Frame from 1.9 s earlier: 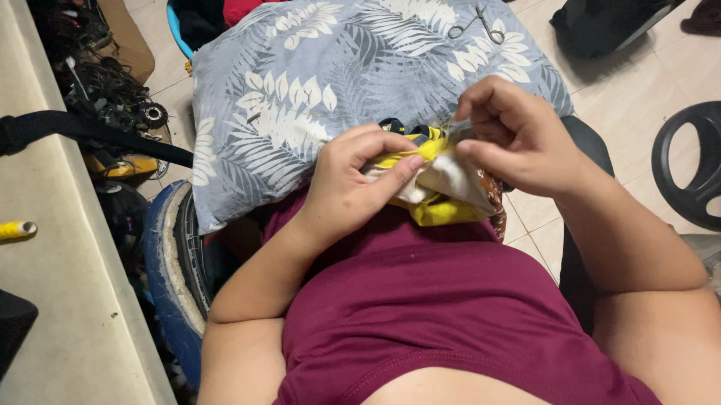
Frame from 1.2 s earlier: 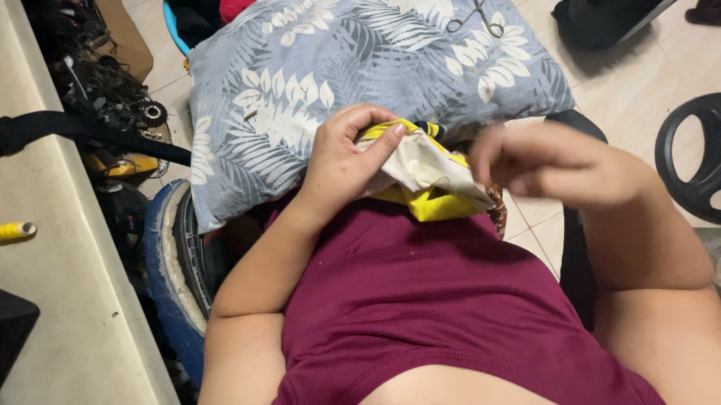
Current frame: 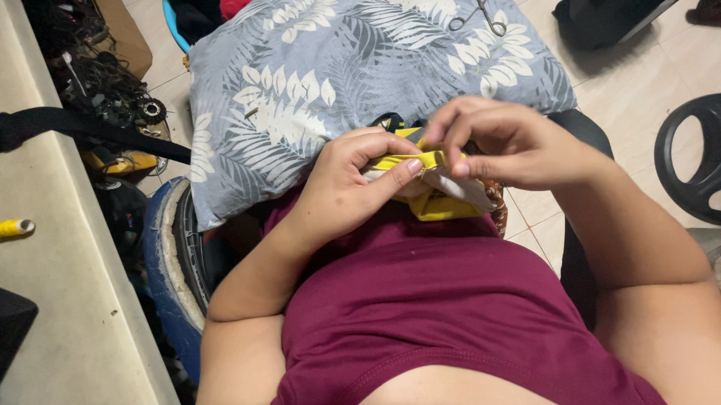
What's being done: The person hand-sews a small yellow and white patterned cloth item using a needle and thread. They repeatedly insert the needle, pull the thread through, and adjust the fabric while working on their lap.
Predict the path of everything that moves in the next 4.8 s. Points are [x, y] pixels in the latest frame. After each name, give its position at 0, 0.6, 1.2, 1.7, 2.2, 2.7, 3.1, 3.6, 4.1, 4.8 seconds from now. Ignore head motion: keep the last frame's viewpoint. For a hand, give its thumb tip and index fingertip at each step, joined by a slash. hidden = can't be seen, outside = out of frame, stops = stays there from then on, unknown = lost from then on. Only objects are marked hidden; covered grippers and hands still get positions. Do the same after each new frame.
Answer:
sewing needle with yellow thread: [448, 166] [456, 166] [462, 156] [463, 156] [450, 168] [448, 160] [446, 158] [439, 158] [425, 163] [433, 157]
left hand: [416, 168]/[414, 158] [431, 183]/[413, 167] [418, 181]/[410, 173] [427, 183]/[412, 157] [415, 167]/[412, 153] [418, 170]/[416, 156] [419, 168]/[417, 156] [421, 174]/[423, 157] [419, 164]/[413, 151] [420, 169]/[420, 155]
right hand: [459, 176]/[460, 173] [470, 173]/[474, 173] [472, 160]/[472, 159] [475, 160]/[477, 156] [465, 170]/[471, 164] [462, 165]/[472, 156] [460, 163]/[470, 154] [449, 155]/[462, 150] [479, 137]/[470, 147] [453, 161]/[446, 157]

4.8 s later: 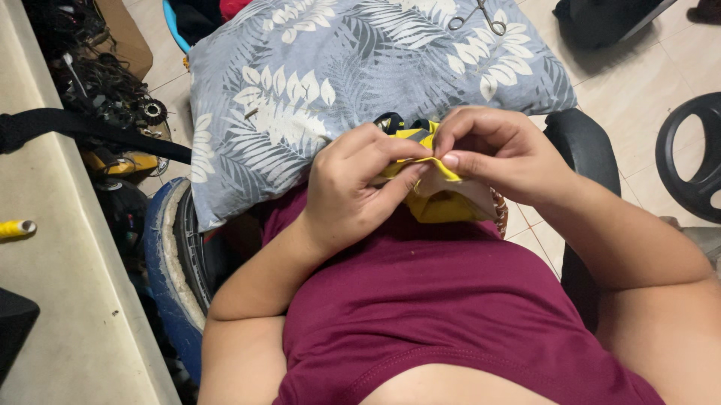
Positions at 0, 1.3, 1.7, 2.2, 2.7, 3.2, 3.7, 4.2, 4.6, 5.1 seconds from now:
yellow and white patterned cloth: [437, 178] [420, 170] [417, 168] [432, 176] [432, 176] [429, 178] [427, 179] [433, 182] stops
sewing needle with yellow thread: [433, 158] [453, 145] [443, 195] [449, 140] [443, 129] [445, 122] [449, 118] [438, 123] [450, 170] [464, 162]
left hand: [419, 169]/[419, 155] [411, 206]/[431, 218] [413, 205]/[432, 207] [418, 189]/[419, 182] [419, 198]/[421, 193] [418, 203]/[418, 198] [415, 209]/[416, 206] [420, 199]/[419, 188] [417, 192]/[418, 183] [404, 181]/[402, 177]
right hand: [452, 161]/[445, 157] [471, 144]/[457, 128] [454, 200]/[447, 188] [458, 148]/[456, 128] [450, 138]/[451, 125] [450, 129]/[453, 119] [458, 125]/[458, 114] [452, 133]/[442, 109] [453, 181]/[452, 176] [468, 170]/[465, 158]

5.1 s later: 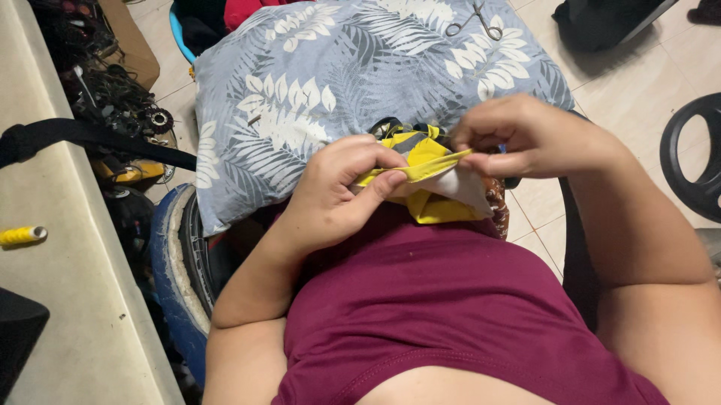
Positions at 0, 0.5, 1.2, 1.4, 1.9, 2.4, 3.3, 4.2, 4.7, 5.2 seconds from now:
sewing needle with yellow thread: [462, 160] [477, 170] [432, 173] [430, 169] [486, 165] [465, 140] [491, 114] [443, 129] [453, 133] [469, 130]
left hand: [401, 179]/[399, 175] [406, 177]/[413, 170] [414, 183]/[426, 179] [414, 182]/[425, 176] [393, 172]/[408, 157] [406, 155]/[413, 131] [418, 157]/[416, 155] [442, 155]/[436, 116] [419, 128]/[410, 128] [378, 111]/[371, 115]
right hand: [466, 168]/[463, 155] [487, 180]/[489, 170] [440, 184]/[432, 165] [444, 176]/[440, 163] [501, 170]/[494, 171] [485, 140]/[479, 140] [503, 119]/[506, 117] [453, 130]/[458, 130] [462, 136]/[467, 125] [487, 132]/[491, 124]

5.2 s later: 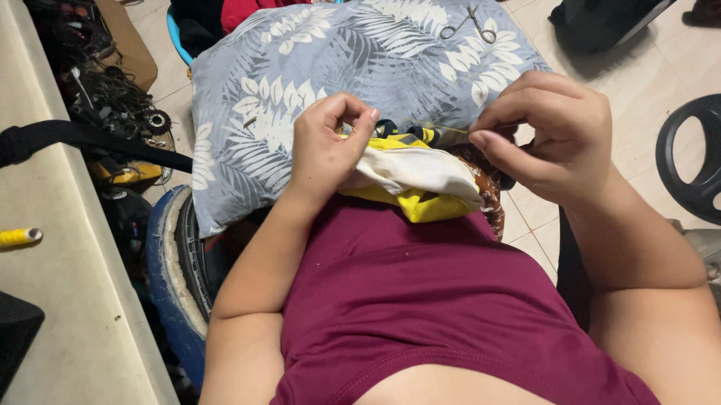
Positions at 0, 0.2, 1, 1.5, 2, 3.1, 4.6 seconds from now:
yellow and white patterned cloth: [415, 177] [416, 178] [408, 180] [429, 169] [432, 173] [408, 169] [423, 173]
sewing needle with yellow thread: [464, 132] [463, 146] [415, 180] [481, 166] [464, 175] [446, 184] [447, 170]
left hand: [374, 113]/[367, 116] [386, 122]/[375, 125] [350, 145]/[376, 109] [370, 162]/[389, 127] [412, 168]/[408, 159] [403, 201]/[421, 202] [413, 190]/[415, 169]
right hand: [481, 133]/[485, 125] [483, 149]/[489, 140] [421, 186]/[417, 181] [486, 165]/[488, 153] [471, 178]/[475, 174] [471, 168]/[464, 167] [468, 161]/[457, 155]

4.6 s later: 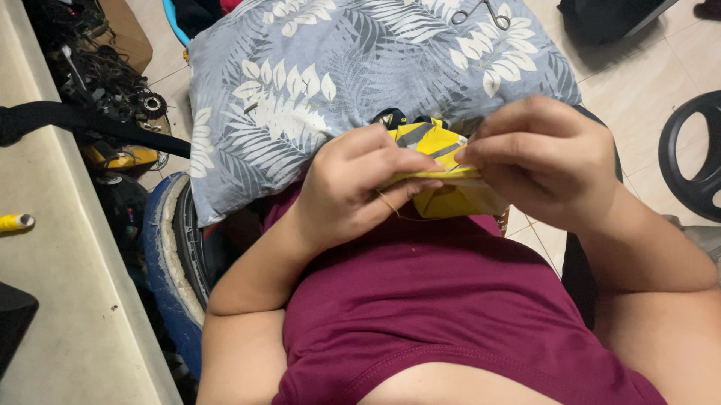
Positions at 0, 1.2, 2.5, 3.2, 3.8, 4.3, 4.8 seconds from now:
sewing needle with yellow thread: [460, 166] [435, 156] [515, 24] [466, 64] [432, 167] [435, 157] [509, 152]
left hand: [424, 186]/[428, 165] [428, 149]/[423, 138] [421, 171]/[421, 159] [424, 183]/[428, 169] [424, 161]/[419, 148] [418, 137]/[410, 129] [410, 134]/[401, 125]
right hand: [482, 157]/[471, 152] [456, 182]/[475, 149] [539, 34]/[534, 46] [475, 67]/[464, 51] [442, 169]/[470, 140] [442, 161]/[443, 155] [540, 149]/[526, 160]

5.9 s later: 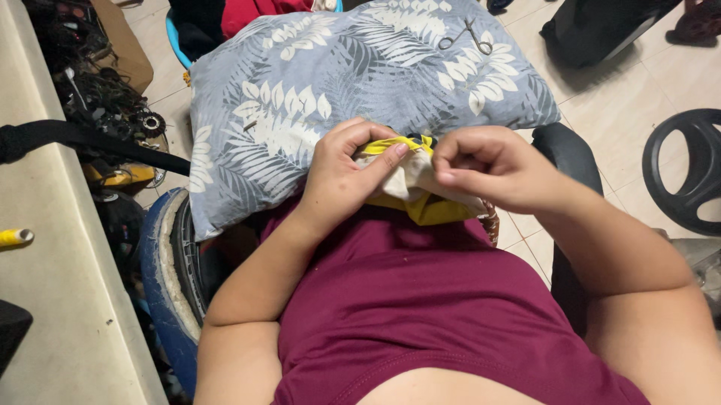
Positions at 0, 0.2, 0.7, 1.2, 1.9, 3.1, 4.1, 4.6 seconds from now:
sewing needle with yellow thread: [433, 169] [485, 208] [421, 166] [438, 194] [412, 160] [441, 169] [435, 163] [433, 162]
left hand: [403, 152]/[396, 144] [402, 150]/[395, 143] [406, 155]/[399, 147] [400, 150]/[392, 142] [409, 156]/[404, 146] [407, 168]/[414, 161] [415, 165]/[407, 157] [420, 173]/[412, 166]
right hand: [445, 177]/[445, 179] [501, 217]/[507, 217] [427, 171]/[427, 164] [449, 203]/[455, 202] [419, 165]/[420, 162] [450, 175]/[450, 168] [446, 172]/[459, 164] [442, 165]/[457, 162]

